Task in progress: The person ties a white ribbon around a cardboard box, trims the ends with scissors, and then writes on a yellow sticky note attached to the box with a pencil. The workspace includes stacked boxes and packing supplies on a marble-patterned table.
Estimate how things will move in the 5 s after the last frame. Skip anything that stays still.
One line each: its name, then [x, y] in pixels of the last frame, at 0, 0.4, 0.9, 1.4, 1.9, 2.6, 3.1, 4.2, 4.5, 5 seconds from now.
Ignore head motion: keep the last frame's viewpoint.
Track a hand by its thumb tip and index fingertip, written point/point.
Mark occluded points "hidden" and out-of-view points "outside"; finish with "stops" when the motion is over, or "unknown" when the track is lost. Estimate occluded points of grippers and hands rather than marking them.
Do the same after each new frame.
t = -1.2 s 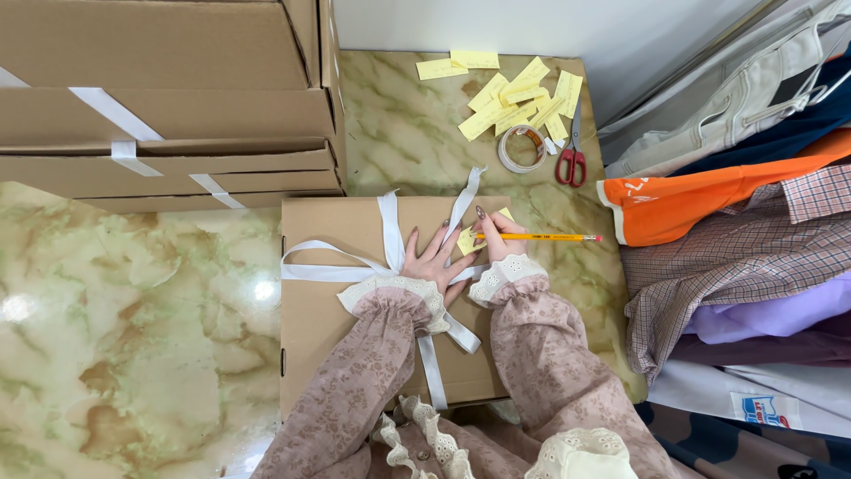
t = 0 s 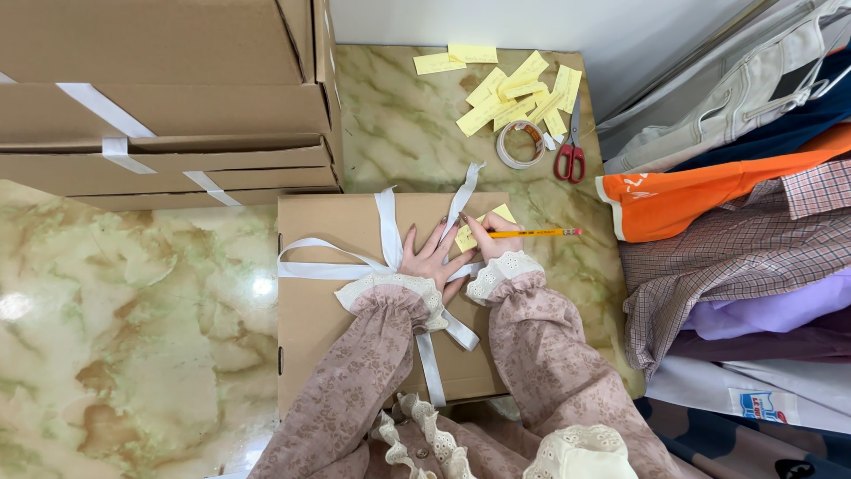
yellow pencil: [524, 233] [526, 233] [527, 232] [530, 232] [531, 235] [532, 234] [533, 237] [535, 236] [537, 234] [559, 226]
right hand: [470, 219]/[480, 236] [470, 219]/[480, 238] [473, 216]/[483, 237] [473, 217]/[484, 235] [480, 214]/[487, 237] [480, 213]/[488, 236] [483, 213]/[489, 236] [487, 214]/[493, 237] [489, 213]/[495, 236] [501, 202]/[506, 226]

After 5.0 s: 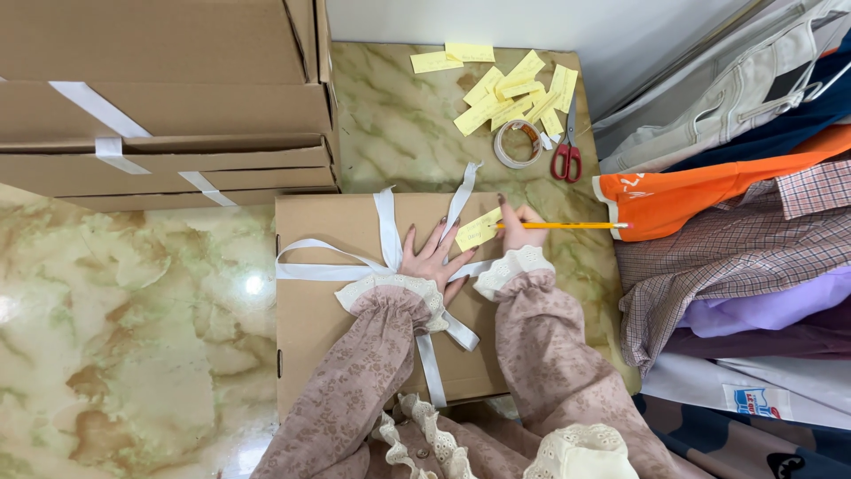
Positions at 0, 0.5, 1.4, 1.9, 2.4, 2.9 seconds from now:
yellow pencil: [558, 225] [551, 174] [537, 173] stops
yellow sticky note: [481, 229] [481, 229] [481, 229] [487, 229] [481, 246] [478, 247]
left hand: [466, 278]/[474, 253] [468, 276]/[477, 251] [470, 272]/[478, 247] [470, 276]/[476, 251] [453, 280]/[440, 264] [446, 282]/[436, 276]
right hand: [500, 200]/[505, 225] [527, 201]/[535, 218] [514, 202]/[521, 189] [509, 227]/[515, 205] [507, 243]/[508, 225] [504, 241]/[507, 240]

